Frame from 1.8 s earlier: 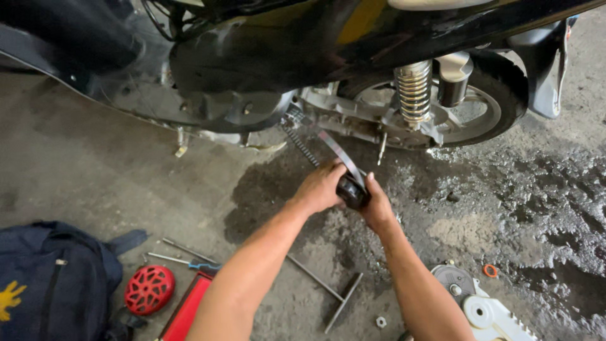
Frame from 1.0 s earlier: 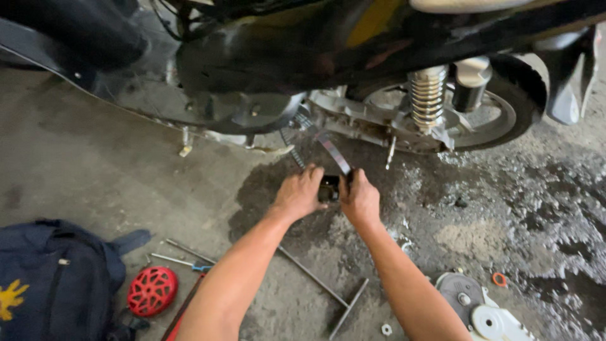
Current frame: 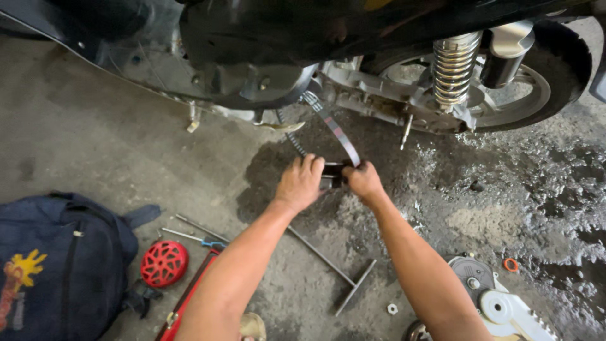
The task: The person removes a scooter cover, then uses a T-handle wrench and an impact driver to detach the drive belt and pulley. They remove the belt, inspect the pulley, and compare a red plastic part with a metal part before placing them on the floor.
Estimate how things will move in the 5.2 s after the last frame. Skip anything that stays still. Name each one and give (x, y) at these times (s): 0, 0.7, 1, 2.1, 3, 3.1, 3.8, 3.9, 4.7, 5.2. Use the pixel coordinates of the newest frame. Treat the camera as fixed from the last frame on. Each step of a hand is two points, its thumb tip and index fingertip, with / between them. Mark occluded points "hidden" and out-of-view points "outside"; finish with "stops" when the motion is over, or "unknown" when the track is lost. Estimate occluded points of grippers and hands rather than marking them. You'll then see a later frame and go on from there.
black toothed drive belt: (320, 135) (325, 140) (339, 165) (325, 135) (322, 139) (322, 139) (322, 133) (319, 134) (322, 144) (338, 160)
dark metal clutch pulley assembly: (330, 175) (331, 183) (329, 210) (339, 300) (325, 292) stops
left hand: (323, 187)/(320, 161) (321, 196)/(318, 166) (321, 229)/(315, 193) (340, 317)/(324, 272) (326, 214)/(306, 198) (322, 183)/(298, 168) (307, 94)/(292, 94) (307, 101)/(274, 95) (292, 145)/(272, 131) (286, 115)/(266, 113)
right hand: (344, 169)/(343, 172) (360, 169)/(358, 168) (379, 178)/(380, 181) (350, 166)/(344, 161) (348, 165)/(343, 160) (348, 164)/(342, 159) (329, 158)/(322, 157) (325, 157)/(318, 157) (338, 173)/(330, 167) (361, 186)/(354, 187)

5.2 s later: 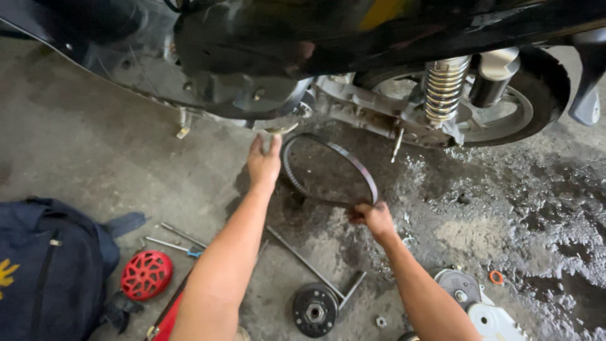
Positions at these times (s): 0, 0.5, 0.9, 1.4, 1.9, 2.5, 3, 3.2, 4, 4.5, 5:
black toothed drive belt: (329, 171) (280, 188) (199, 189) (148, 197) stops
dark metal clutch pulley assembly: (315, 309) (315, 309) (315, 309) (315, 309) (303, 317) (305, 317) (310, 314) (324, 305) (375, 296) (401, 292) (392, 297)
left hand: (279, 127)/(259, 124) (235, 177)/(227, 179) (135, 198)/(136, 202) (174, 196)/(153, 189) (303, 261)/(302, 242) (276, 229)/(273, 215) (254, 248)/(251, 229) (282, 263)/(288, 247) outside/(366, 291) (354, 338)/(349, 330) (326, 338)/(327, 328)
right hand: (352, 200)/(345, 200) (311, 224)/(303, 224) (296, 215)/(301, 197) (316, 294)/(313, 280) (278, 340)/(290, 313) outside/(290, 298) outside/(313, 294) outside/(337, 290) outside/(410, 297) (473, 312)/(413, 274) (465, 314)/(394, 276)

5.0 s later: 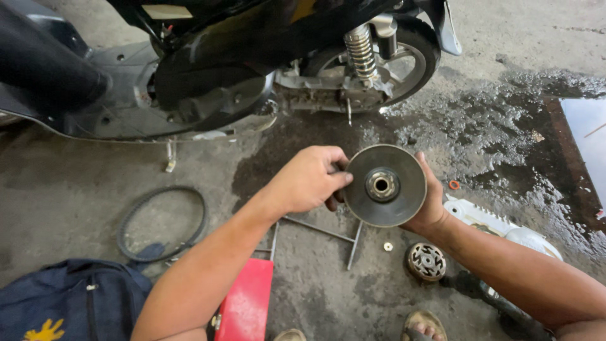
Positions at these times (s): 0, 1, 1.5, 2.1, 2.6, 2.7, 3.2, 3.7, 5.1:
dark metal clutch pulley assembly: (383, 186) (390, 187) (387, 184) (374, 176) (371, 176) (372, 176) (376, 176) (381, 166) (390, 140)
left hand: (351, 178)/(350, 178) (355, 182)/(353, 181) (352, 177)/(350, 179) (362, 164)/(350, 151) (365, 170)/(346, 146) (365, 167)/(347, 146) (373, 166)/(350, 146) (392, 192)/(358, 121) (405, 178)/(368, 93)
right hand: (421, 153)/(377, 158) (426, 149)/(382, 159) (425, 145)/(379, 154) (403, 145)/(366, 162) (385, 163)/(380, 150) (384, 163)/(379, 150) (391, 166)/(387, 153) (413, 148)/(390, 134) (427, 122)/(396, 88)

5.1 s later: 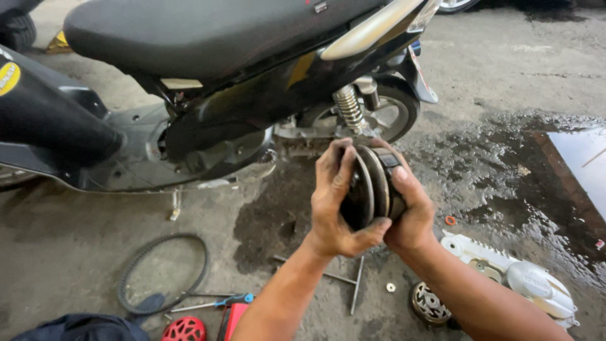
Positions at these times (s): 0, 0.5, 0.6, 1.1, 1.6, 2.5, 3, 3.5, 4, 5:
dark metal clutch pulley assembly: (371, 187) (372, 184) (367, 200) outside outside outside stops
red slotted clutch bell: (184, 331) (184, 331) (184, 331) (184, 331) (184, 331) (184, 331) (184, 331) (184, 331) (184, 331) (137, 300)
small silver nut: (390, 287) (390, 287) (390, 287) (390, 287) (390, 287) (384, 278) (321, 265) (306, 288) (293, 309) (293, 309)
left hand: (388, 219)/(347, 149) (365, 200)/(356, 148) (331, 179)/(351, 149) (371, 248)/(360, 220) (381, 249)/(372, 223) (371, 288)/(361, 284) (331, 272)/(328, 274) (277, 324)/(275, 320) (272, 277)/(268, 270) (110, 300)/(141, 278)
right hand: (401, 170)/(374, 141) (385, 172)/(382, 150) (366, 199)/(382, 162) outside/(330, 337) outside (384, 291)/(379, 281) (318, 260)/(317, 259) (325, 286)/(326, 285) (318, 289)/(320, 289) (290, 262)/(291, 258)

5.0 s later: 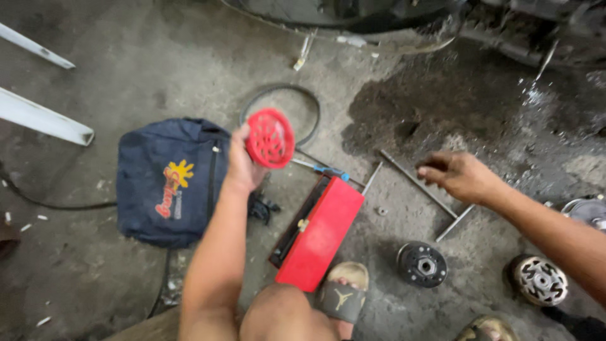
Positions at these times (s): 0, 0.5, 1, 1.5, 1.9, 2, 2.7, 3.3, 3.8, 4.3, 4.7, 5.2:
red slotted clutch bell: (269, 138) outside (517, 136) (557, 140) (574, 128) (574, 128) (508, 152) (509, 131) (512, 134) (582, 115) (516, 98) (453, 139)
grey metal slotted clutch bell: (541, 281) (541, 281) (541, 281) (541, 281) (541, 281) (541, 281) (541, 284) (541, 285) (578, 268) outside outside outside
left hand: (243, 126)/(269, 118) outside (422, 138)/(506, 85) (440, 134)/(544, 72) (446, 133)/(526, 53) (434, 125)/(526, 52) (430, 131)/(457, 99) (425, 132)/(461, 82) (430, 132)/(466, 88) (469, 110)/(527, 51) (429, 95)/(492, 49) (394, 130)/(442, 104)
right hand: (419, 171)/(418, 168) (537, 122)/(572, 71) (494, 198)/(501, 182) (514, 210)/(523, 191) (572, 204)/(556, 179) (587, 185)/(587, 154) (480, 225)/(483, 178) (513, 285)/(549, 258) (541, 281)/outside outside outside outside

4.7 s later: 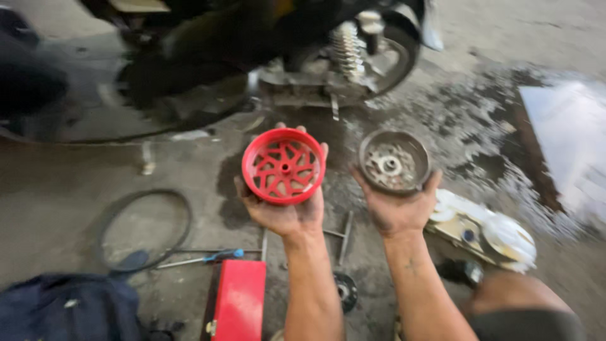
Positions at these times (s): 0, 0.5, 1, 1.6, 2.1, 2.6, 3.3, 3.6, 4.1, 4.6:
red slotted clutch bell: (283, 166) (284, 189) (297, 185) (300, 184) (300, 185) (306, 183) (301, 185) (303, 186) (304, 196) (302, 203)
grey metal slotted clutch bell: (394, 163) (394, 174) (391, 175) (377, 183) (377, 182) (375, 181) (369, 183) (369, 183) (373, 185) (376, 190)
left hand: (238, 178)/(261, 136) (244, 199)/(269, 166) (252, 194)/(276, 156) (254, 198)/(276, 156) (255, 197)/(275, 156) (261, 197)/(283, 154) (256, 200)/(276, 153) (259, 200)/(276, 153) (256, 215)/(275, 158) (251, 224)/(275, 165)
right hand: (441, 169)/(404, 135) (438, 184)/(398, 152) (434, 184)/(400, 155) (422, 186)/(384, 157) (419, 189)/(383, 162) (420, 180)/(380, 155) (423, 182)/(375, 162) (426, 183)/(379, 161) (432, 187)/(388, 161) (435, 187)/(383, 157)

